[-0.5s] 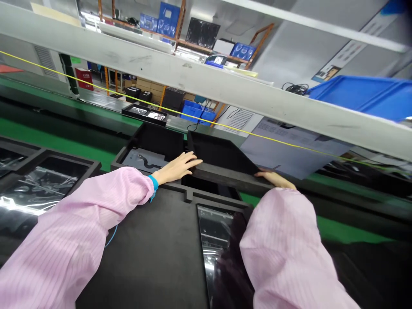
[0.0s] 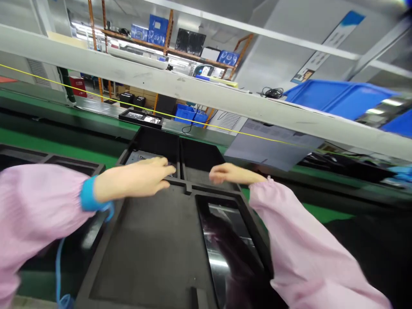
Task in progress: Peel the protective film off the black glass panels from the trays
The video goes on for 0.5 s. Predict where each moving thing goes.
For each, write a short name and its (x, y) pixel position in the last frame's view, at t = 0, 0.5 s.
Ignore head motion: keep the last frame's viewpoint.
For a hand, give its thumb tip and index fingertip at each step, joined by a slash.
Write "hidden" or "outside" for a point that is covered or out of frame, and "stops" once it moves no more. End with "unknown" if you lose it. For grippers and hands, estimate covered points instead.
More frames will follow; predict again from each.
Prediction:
left hand: (171, 185)/(174, 179) outside
right hand: (208, 180)/(209, 183) (200, 191)/(205, 201)

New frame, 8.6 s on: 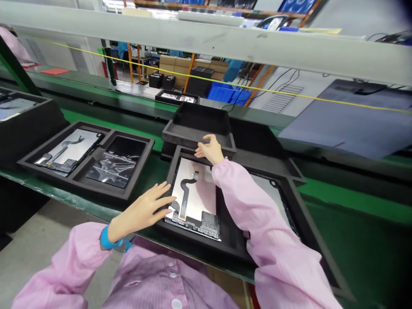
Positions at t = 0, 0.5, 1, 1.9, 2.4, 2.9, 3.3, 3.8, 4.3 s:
black glass panel with film: (194, 197) (194, 197) (194, 197) (206, 188) (219, 183) (210, 198) (234, 248) (233, 251) (236, 247)
left hand: (169, 212)/(175, 200) (181, 217)/(185, 211) (179, 217)/(185, 206) (188, 213)/(189, 205) (196, 200)/(192, 195) (194, 196)/(179, 177) (213, 237)/(203, 204) (208, 239)/(188, 189) (216, 253)/(193, 189)
right hand: (194, 146)/(192, 145) (211, 169)/(207, 162) (215, 153)/(212, 147) (227, 209)/(221, 202) (226, 202)/(208, 194) (269, 221)/(239, 228) (264, 179)/(252, 181) (289, 261)/(286, 275) outside

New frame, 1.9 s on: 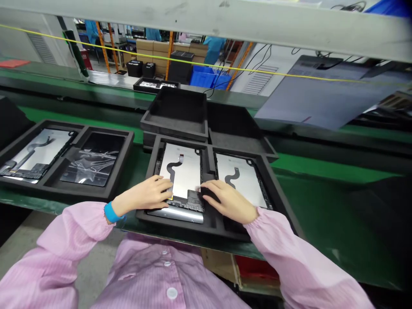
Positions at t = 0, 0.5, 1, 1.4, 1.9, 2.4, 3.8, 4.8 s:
black glass panel with film: (182, 176) (187, 170) (176, 187) (201, 232) (193, 236) (201, 230) (212, 204) (177, 210)
left hand: (169, 203)/(170, 195) (170, 190)/(166, 185) (166, 186)/(153, 169) (185, 223)/(177, 193) (180, 226)/(162, 180) (185, 239)/(164, 179) unknown
right hand: (205, 193)/(200, 187) (200, 187)/(184, 182) (236, 199)/(213, 210) (231, 160)/(224, 164) (249, 234)/(248, 246) (308, 301)/(284, 300) (207, 160)/(217, 174) (190, 159)/(197, 171)

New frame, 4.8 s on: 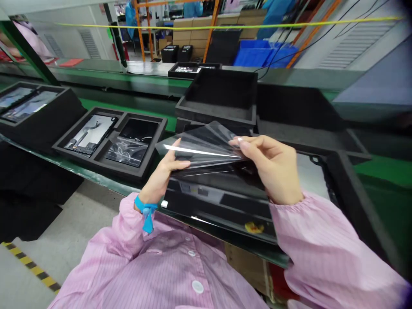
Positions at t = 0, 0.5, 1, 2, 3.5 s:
black glass panel with film: (219, 191) (119, 130) (130, 139) (121, 141) hidden
black glass panel with film: hidden (207, 175) (210, 171) (211, 177) (224, 173)
black foam tray: (220, 95) (220, 95) (220, 95) (148, 71) (113, 130)
left hand: (186, 159)/(183, 138) (125, 128)/(124, 84) (139, 147)/(148, 134) (161, 127)/(163, 119) (207, 161)/(201, 142)
right hand: (235, 142)/(242, 156) (236, 147)/(234, 145) (240, 135)/(245, 136) (237, 146)/(244, 141) (262, 132)/(261, 124)

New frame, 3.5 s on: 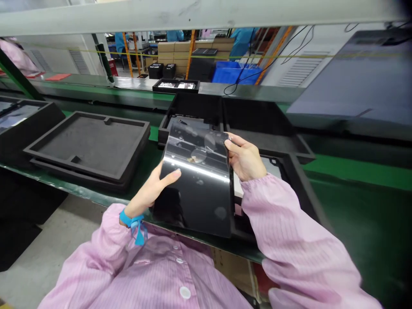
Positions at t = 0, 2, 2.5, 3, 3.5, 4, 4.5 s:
black glass panel with film: (196, 179) (218, 220) (205, 211) (189, 215) (187, 199) (182, 196) (195, 188)
left hand: (178, 168)/(175, 152) (189, 221)/(176, 169) (176, 208)/(167, 165) unknown
right hand: (224, 141)/(223, 135) (287, 239)/(311, 271) (235, 293)/(203, 275) (211, 283)/(206, 273) (199, 182)/(219, 187) (201, 162)/(218, 175) (220, 158)/(224, 172)

